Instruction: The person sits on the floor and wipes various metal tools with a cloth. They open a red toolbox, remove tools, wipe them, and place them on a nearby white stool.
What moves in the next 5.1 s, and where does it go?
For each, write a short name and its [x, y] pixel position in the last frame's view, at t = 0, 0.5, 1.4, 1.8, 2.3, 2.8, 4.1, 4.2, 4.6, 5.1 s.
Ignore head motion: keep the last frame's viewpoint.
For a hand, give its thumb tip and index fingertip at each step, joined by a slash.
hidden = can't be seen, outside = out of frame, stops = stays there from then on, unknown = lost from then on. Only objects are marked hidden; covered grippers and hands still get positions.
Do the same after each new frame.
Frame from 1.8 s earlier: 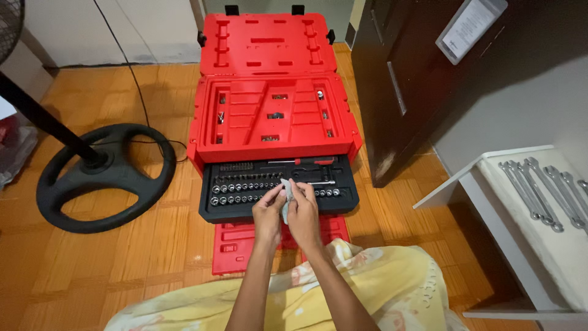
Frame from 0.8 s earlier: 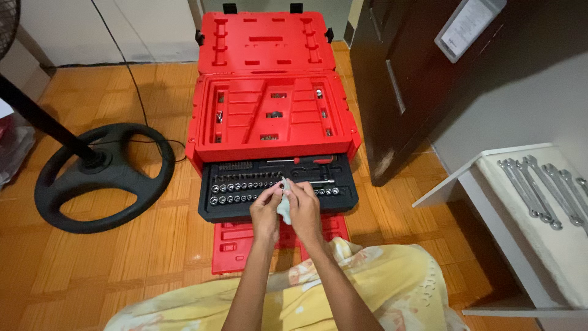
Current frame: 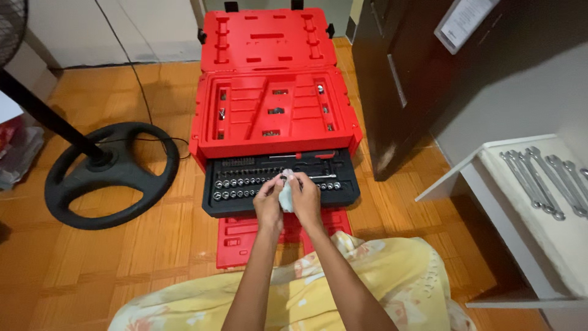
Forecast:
pale blue and lilac cloth: [287, 194] [286, 197] [289, 197] [288, 196] [288, 198] [291, 194] [310, 233] [313, 235] [326, 235] [429, 255]
short chrome socket: [283, 177] [283, 177] [287, 180] [285, 178] [288, 181] [290, 179] [292, 191] [299, 200] [314, 204] [446, 212]
left hand: [281, 181]/[281, 175] [280, 178]/[281, 173] [286, 184]/[286, 176] [283, 181]/[283, 173] [286, 183]/[287, 176] [288, 184]/[288, 176] [284, 196]/[288, 187] [291, 202]/[294, 192] [304, 208]/[306, 196] [375, 208]/[380, 203]
right hand: [293, 177]/[292, 177] [289, 184]/[290, 185] [294, 180]/[295, 178] [292, 186]/[291, 183] [294, 183]/[293, 178] [296, 179]/[295, 173] [298, 208]/[303, 198] [298, 208]/[302, 195] [311, 213]/[316, 200] [440, 217]/[452, 208]

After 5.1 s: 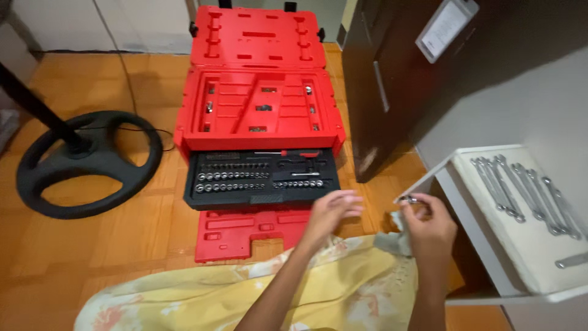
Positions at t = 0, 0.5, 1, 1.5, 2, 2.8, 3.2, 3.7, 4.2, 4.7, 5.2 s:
pale blue and lilac cloth: [395, 238] [498, 278] [515, 294] [531, 299] [535, 297] [351, 214] [313, 210] [320, 200] [319, 196] [320, 195] [299, 210]
short chrome socket: [410, 200] [531, 233] [566, 260] [583, 266] [577, 266] hidden hidden hidden hidden hidden hidden
chrome socket extension bar: [306, 174] [306, 174] [306, 174] [306, 174] [306, 174] [306, 174] [306, 174] [301, 169] [300, 168] [306, 163] [282, 184]
left hand: [348, 197]/[354, 193] [472, 219]/[476, 214] [536, 256]/[535, 248] [541, 257]/[542, 250] [522, 250]/[521, 243] [335, 182]/[339, 177] [261, 177]/[269, 176] [263, 179]/[270, 176] [263, 178]/[271, 175] [264, 177]/[271, 175] [275, 184]/[279, 181]
right hand: [405, 203]/[416, 196] [522, 234]/[537, 236] [554, 260]/[570, 262] [573, 265]/outside [564, 267]/outside [349, 183]/[355, 175] [312, 174]/[312, 169] [306, 173]/[309, 166] [307, 167]/[310, 168] [315, 162]/[313, 171] [288, 177]/[290, 189]

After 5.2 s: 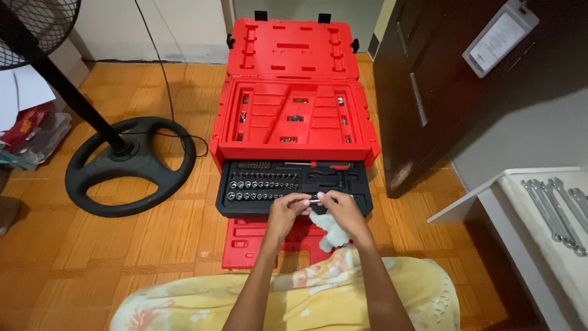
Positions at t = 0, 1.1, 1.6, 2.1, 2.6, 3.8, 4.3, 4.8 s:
pale blue and lilac cloth: [330, 230] [306, 201] [306, 201] [311, 215] [307, 207] [314, 214] [308, 213] [298, 248]
chrome socket extension bar: [313, 200] [300, 204] [299, 204] [301, 205] [298, 207] [304, 205] [301, 205] [292, 240]
left hand: [307, 201]/[310, 197] [295, 204]/[302, 201] [294, 203]/[301, 200] [293, 204]/[301, 201] [295, 205]/[303, 202] [298, 208]/[304, 203] [300, 210]/[303, 201] [290, 245]/[291, 235]
right hand: [320, 195]/[321, 207] [305, 207]/[305, 199] [306, 205]/[304, 200] [311, 196]/[313, 193] [302, 205]/[305, 202] [314, 198]/[314, 194] [308, 208]/[308, 204] [299, 244]/[298, 240]

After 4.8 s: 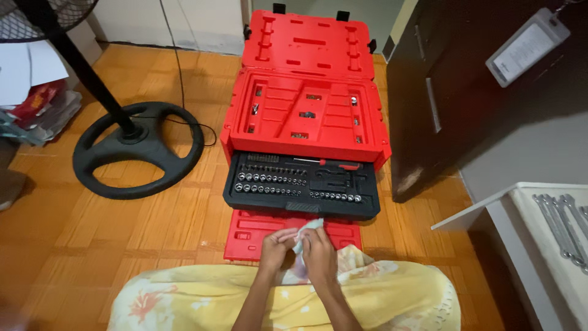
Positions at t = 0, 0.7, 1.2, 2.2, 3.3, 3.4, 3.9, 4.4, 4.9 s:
pale blue and lilac cloth: [304, 242] [303, 248] [318, 242] stops
short chrome socket: hidden hidden hidden outside [443, 240] [426, 235] [390, 211] [377, 197] [377, 198]
chrome socket extension bar: [297, 234] [293, 236] [318, 236] [318, 236] [318, 236] [318, 236] hidden hidden hidden
left hand: [295, 239]/[297, 229] [287, 243]/[290, 230] [362, 240]/[357, 229] outside/[581, 313] [423, 249]/[424, 228] [405, 243]/[405, 223] [363, 224]/[356, 206] [342, 219]/[335, 203] [344, 217]/[337, 201]
right hand: [305, 238]/[304, 234] [309, 241]/[311, 235] [380, 248]/[383, 245] outside [433, 243]/[447, 236] [416, 238]/[431, 230] [380, 215]/[390, 206] [372, 201]/[378, 194] [372, 203]/[380, 194]

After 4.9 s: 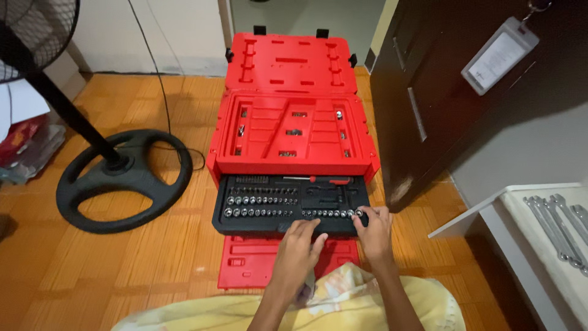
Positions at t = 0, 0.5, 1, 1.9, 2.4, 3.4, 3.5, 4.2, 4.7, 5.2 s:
pale blue and lilac cloth: [307, 288] [307, 288] [301, 265] [317, 274] [324, 283] [355, 225] [353, 225] [330, 227] [300, 210] [293, 210]
chrome socket extension bar: hidden hidden [296, 245] [291, 245] [301, 263] [297, 262] [299, 261] [303, 216] [296, 218] [303, 215]
left hand: [323, 237]/[316, 221] [315, 235]/[307, 221] [296, 248]/[294, 236] [285, 261]/[286, 246] [294, 273]/[293, 263] [291, 270]/[289, 263] [292, 269]/[291, 262] [298, 224]/[297, 221] [295, 221]/[294, 215] [291, 225]/[293, 218]
right hand: [355, 218]/[362, 209] [357, 220]/[366, 208] [302, 268]/[305, 241] [322, 279]/[320, 268] [333, 288]/[331, 273] [357, 219]/[363, 211] [356, 220]/[360, 212] [339, 205]/[343, 199] [307, 225]/[304, 208] [306, 233]/[296, 218]

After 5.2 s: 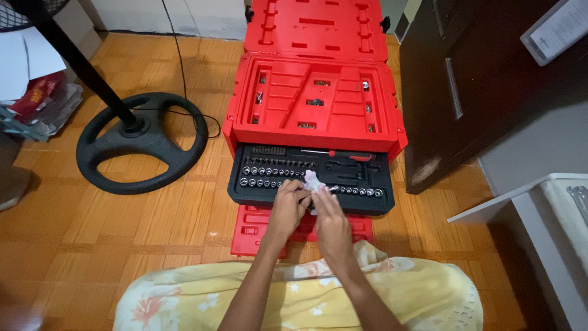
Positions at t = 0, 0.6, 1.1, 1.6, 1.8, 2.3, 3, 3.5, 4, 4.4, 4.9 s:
pale blue and lilac cloth: [313, 185] [319, 187] [315, 179] [325, 178] [318, 179] [330, 179] [328, 192] [326, 198] [324, 200] [323, 198] [330, 201]
chrome socket extension bar: [322, 189] [315, 191] [326, 180] [319, 181] [327, 177] [326, 180] [324, 184] [321, 189] [318, 186] [320, 190] [323, 194]
left hand: [309, 199]/[312, 193] [312, 195]/[313, 190] [311, 185]/[316, 185] [315, 183]/[322, 193] [314, 183]/[320, 189] [320, 184]/[322, 190] [314, 181]/[316, 195] [313, 185]/[316, 200] [315, 187]/[317, 200] [317, 188]/[318, 196] [317, 194]/[314, 203]
right hand: [324, 208]/[314, 192] [336, 214]/[327, 189] [322, 201]/[317, 180] [329, 197]/[326, 175] [326, 201]/[319, 182] [329, 198]/[325, 177] [343, 195]/[337, 172] [343, 199]/[338, 177] [332, 204]/[327, 183] [328, 206]/[324, 186] [336, 194]/[341, 179]

